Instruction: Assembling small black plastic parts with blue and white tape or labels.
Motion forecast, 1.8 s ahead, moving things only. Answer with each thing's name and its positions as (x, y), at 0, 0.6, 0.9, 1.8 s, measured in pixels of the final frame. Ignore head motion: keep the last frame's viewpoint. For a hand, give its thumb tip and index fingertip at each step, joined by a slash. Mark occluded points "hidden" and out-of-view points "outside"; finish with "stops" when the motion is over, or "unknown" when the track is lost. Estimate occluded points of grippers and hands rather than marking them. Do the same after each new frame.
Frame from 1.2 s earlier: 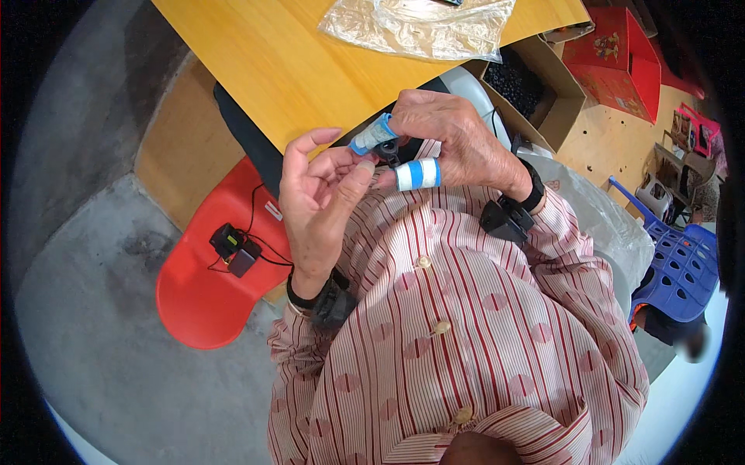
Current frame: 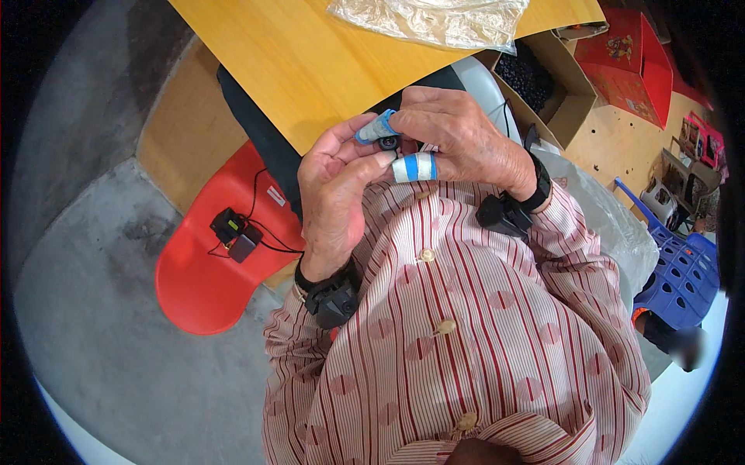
small black plastic part: (389, 143) (402, 133) (403, 139) (401, 147)
left hand: (378, 155)/(370, 117) (380, 155)/(374, 110) (426, 202)/(375, 106) (424, 185)/(394, 118)
right hand: (397, 169)/(393, 132) (399, 162)/(409, 127) (397, 170)/(412, 132) (396, 178)/(406, 139)

